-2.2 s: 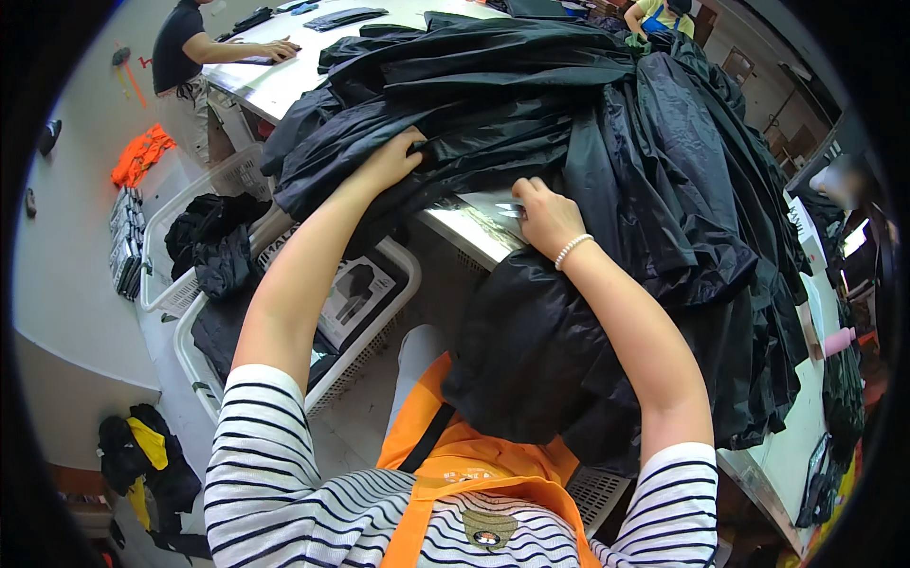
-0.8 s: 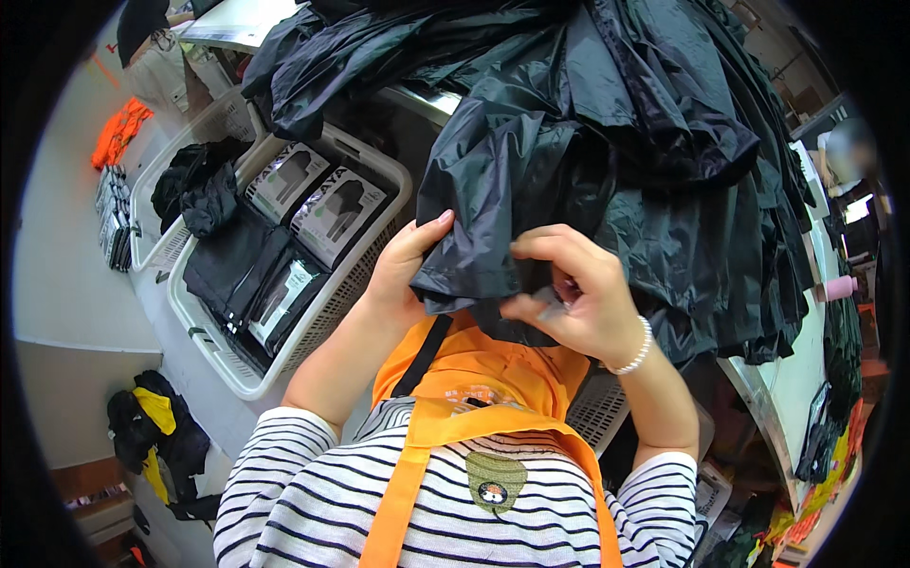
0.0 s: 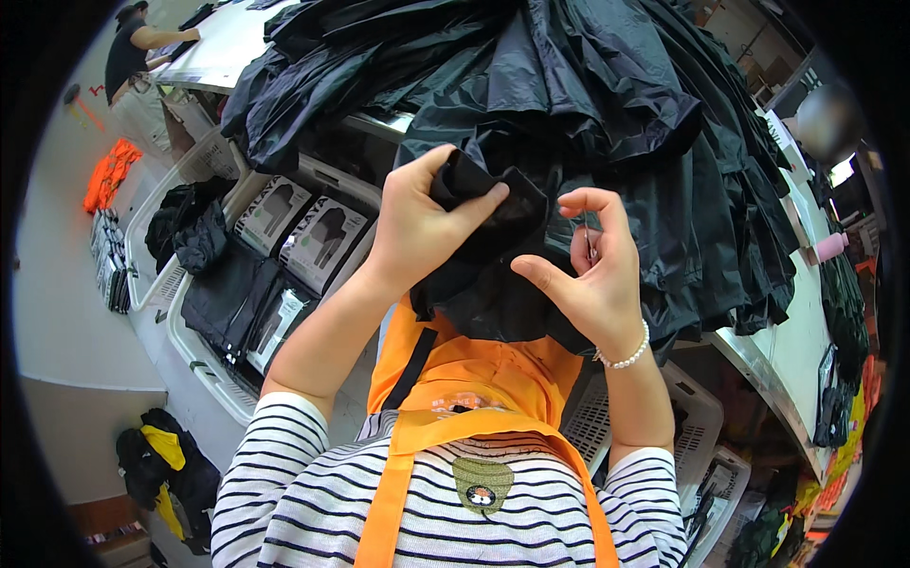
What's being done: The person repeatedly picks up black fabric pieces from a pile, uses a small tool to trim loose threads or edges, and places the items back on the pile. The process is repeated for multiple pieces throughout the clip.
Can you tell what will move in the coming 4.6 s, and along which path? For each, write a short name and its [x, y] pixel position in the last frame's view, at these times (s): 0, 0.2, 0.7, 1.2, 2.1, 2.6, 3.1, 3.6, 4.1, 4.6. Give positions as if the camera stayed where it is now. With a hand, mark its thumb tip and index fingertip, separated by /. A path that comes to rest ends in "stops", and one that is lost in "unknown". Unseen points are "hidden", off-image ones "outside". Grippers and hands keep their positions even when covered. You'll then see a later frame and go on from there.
small metal thread snips: [587, 244] [593, 236] [598, 240] [612, 227] [579, 223] [578, 221] [587, 219] [609, 216] [585, 222] [578, 221]
black nylon garment: [486, 192] [506, 197] [514, 194] stops
left hand: [501, 203]/[477, 195] [517, 197]/[503, 189] [528, 214]/[522, 206] [543, 240]/[538, 235] [553, 226]/[547, 225] [549, 224]/[542, 226] [550, 226]/[545, 226] [553, 226]/[552, 220] [541, 208]/[546, 201] [545, 217]/[550, 213]
right hand: [518, 257]/[556, 209] [545, 231]/[549, 213] [555, 227]/[562, 218] [575, 216]/[573, 221] [570, 231]/[583, 221] [566, 228]/[580, 216] [565, 229]/[579, 213] [571, 203]/[584, 204] [576, 229]/[585, 213] [566, 226]/[576, 216]

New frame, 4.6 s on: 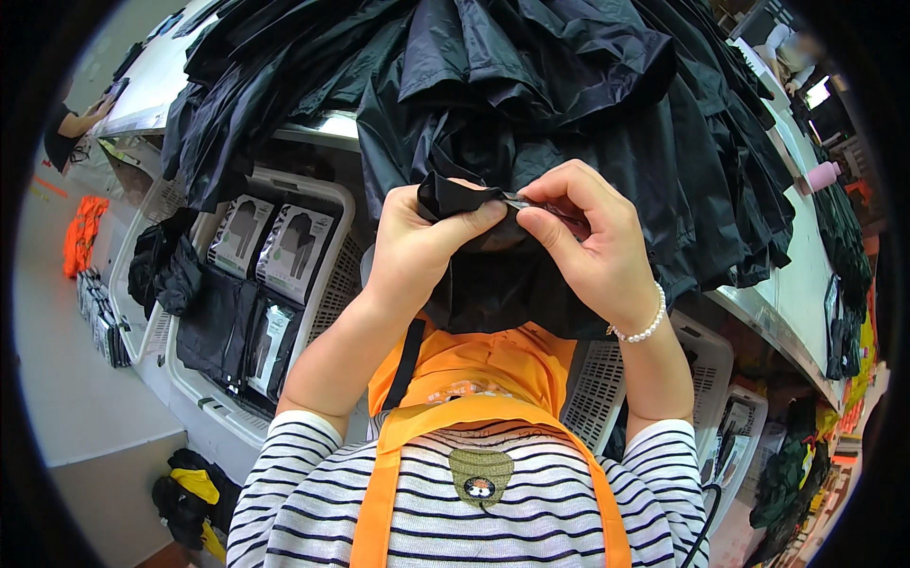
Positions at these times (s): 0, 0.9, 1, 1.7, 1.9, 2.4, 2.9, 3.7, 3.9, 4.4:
small metal thread snips: [537, 207] [622, 193] [614, 225] [548, 215] [548, 216] [571, 216] [612, 232] [580, 288] [570, 311] [535, 304]
black nylon garment: [462, 192] [464, 189] [462, 189] [463, 194] [462, 194] [465, 196] [465, 194] [481, 202] [469, 198] [449, 228]
left hand: [497, 211]/[502, 203] [490, 209]/[494, 200] [486, 203]/[493, 191] [510, 223]/[511, 213] [511, 224]/[511, 216] [496, 214]/[506, 185] [506, 219]/[505, 207] [487, 245]/[476, 216] [482, 261]/[488, 249] [455, 290]/[435, 293]
right hand: [523, 217]/[535, 202] [558, 190]/[573, 200] [558, 211]/[575, 218] [539, 227]/[554, 210] [539, 226]/[552, 212] [529, 218]/[537, 195] [560, 214]/[573, 210] [557, 236]/[567, 231] [542, 265]/[563, 246] [513, 291]/[526, 266]

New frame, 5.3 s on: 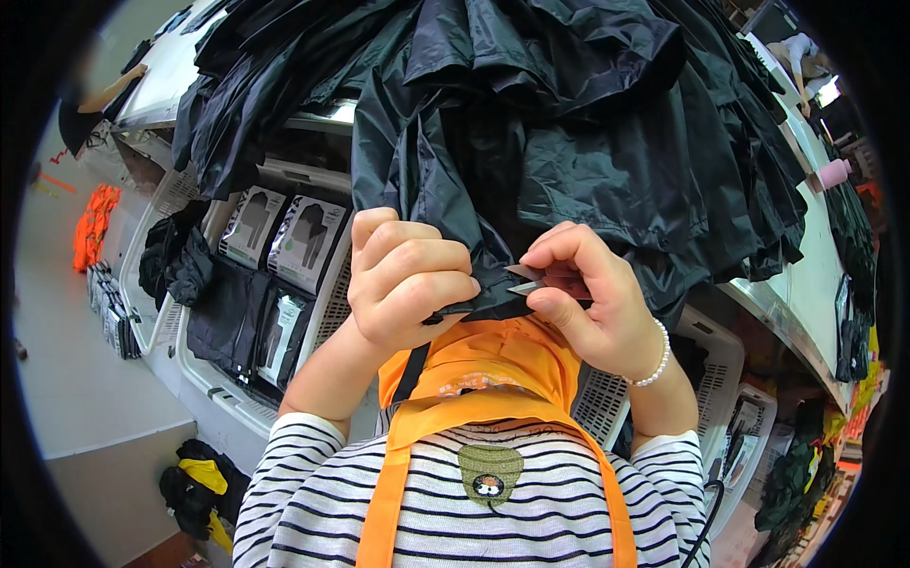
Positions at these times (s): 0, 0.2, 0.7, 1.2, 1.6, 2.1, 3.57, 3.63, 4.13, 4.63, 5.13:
small metal thread snips: [537, 280] [536, 282] [571, 298] [607, 285] [606, 271] [556, 300] [539, 309] [538, 310] [561, 287] [598, 310] [396, 96]
black nylon garment: [448, 210] [450, 210] [456, 207] [472, 209] [462, 205] [466, 208] [451, 216] [450, 216] [453, 221] [465, 203] [535, 215]
left hand: [469, 285]/[470, 280] [472, 286]/[471, 282] [478, 289]/[474, 283] [498, 298]/[491, 300] [488, 293]/[476, 295] [487, 288]/[475, 289] [453, 328]/[465, 314] [455, 336]/[469, 318] [461, 339]/[476, 319] [428, 248]/[396, 170] [617, 296]/[641, 228]
right hand: [525, 297]/[533, 265] [522, 295]/[529, 264] [528, 293]/[527, 281] [564, 302]/[565, 303] [562, 272]/[564, 260] [547, 315]/[546, 287] [527, 326]/[529, 297] [524, 327]/[526, 298] [533, 320]/[543, 279] [575, 309]/[573, 296] [414, 96]/[410, 93]

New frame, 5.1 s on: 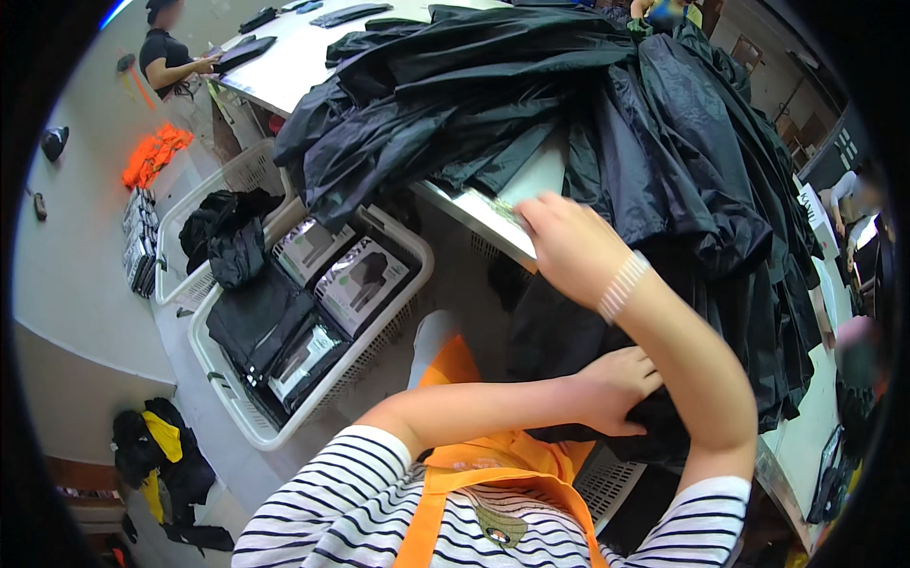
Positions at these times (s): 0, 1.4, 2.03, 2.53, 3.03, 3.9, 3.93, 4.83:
small metal thread snips: [518, 216] [648, 202] [634, 180] [624, 172] [612, 220] [557, 158] [560, 159] [651, 212]
black nylon garment: [476, 149] [578, 159] [584, 161] [574, 158] [573, 154] [572, 305] [572, 305] hidden
black nylon garment: hidden hidden hidden hidden hidden [483, 127] [501, 126] [582, 188]
left hand: [636, 427]/[671, 377] [583, 188]/[588, 166] [573, 164]/[581, 170] [583, 189]/[587, 182] [571, 187]/[560, 179] [478, 152]/[472, 148] [503, 148]/[494, 145] [570, 188]/[575, 192]
right hand: [534, 223]/[528, 217] [627, 194]/[630, 199] [612, 179]/[614, 170] [595, 167]/[604, 168] [606, 205]/[608, 198] [553, 155]/[547, 161] [555, 147]/[548, 154] [629, 204]/[623, 218]

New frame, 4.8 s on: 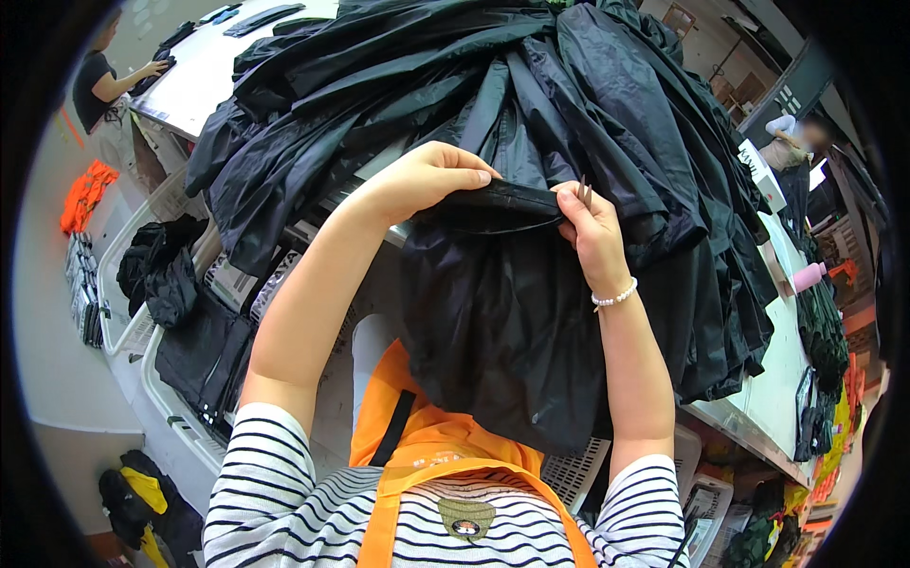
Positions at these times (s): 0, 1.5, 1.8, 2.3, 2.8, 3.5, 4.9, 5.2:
small metal thread snips: [584, 196] [526, 196] [546, 200] [527, 255] [539, 203] [532, 205] [518, 165] [601, 234]
black nylon garment: [505, 177] [489, 168] [492, 172] [482, 173] [473, 168] [473, 160] [488, 350] [488, 350]
black nylon garment: hidden hidden hidden hidden hidden hidden [430, 171] [466, 203]
left hand: [491, 179]/[498, 182] [489, 179]/[507, 148] [490, 204]/[500, 166] [462, 203]/[454, 196] [464, 212]/[451, 206] [473, 206]/[470, 194] [430, 258]/[432, 236] [479, 283]/[488, 257]
right hand: [559, 190]/[553, 205] [519, 199]/[533, 189] [532, 211]/[537, 198] [519, 229]/[531, 232] [503, 206]/[499, 193] [500, 198]/[508, 197] [484, 170]/[469, 153] [559, 241]/[559, 234]

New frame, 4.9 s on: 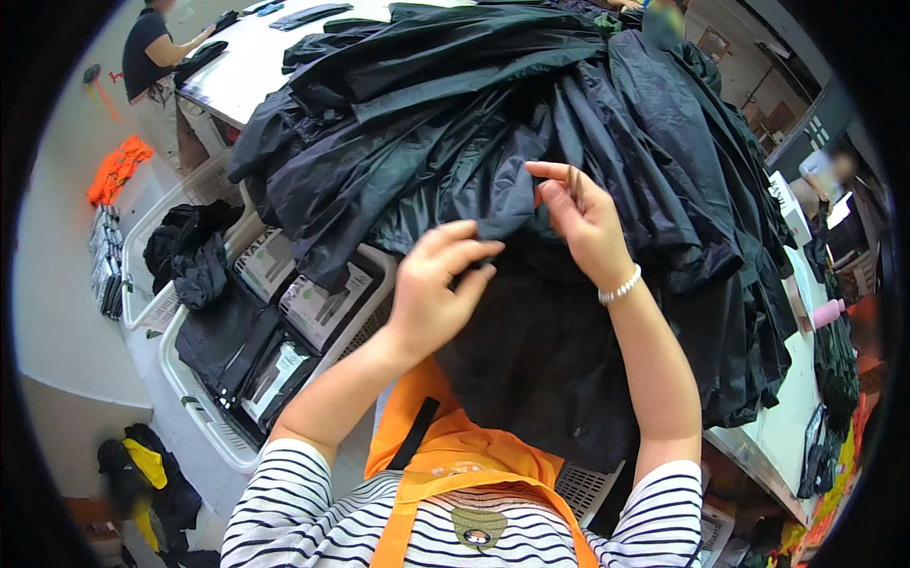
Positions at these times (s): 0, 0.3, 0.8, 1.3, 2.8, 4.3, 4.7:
small metal thread snips: [574, 187] [643, 260] [544, 255] [596, 231] [548, 237] [569, 269] [519, 163]
black nylon garment: [491, 185] [521, 221] [529, 199] [525, 205] [502, 202] [506, 213] [556, 263]
left hand: [483, 269]/[488, 248] [527, 298]/[540, 273] [493, 236]/[503, 223] [495, 205]/[504, 215] [489, 234]/[484, 238] [437, 237]/[443, 202] [607, 287]/[608, 263]
right hand: [542, 189]/[528, 171] [604, 264]/[604, 257] [555, 263]/[562, 204] [565, 231]/[564, 226] [543, 246]/[548, 237] [568, 273]/[567, 260] [482, 183]/[481, 159]

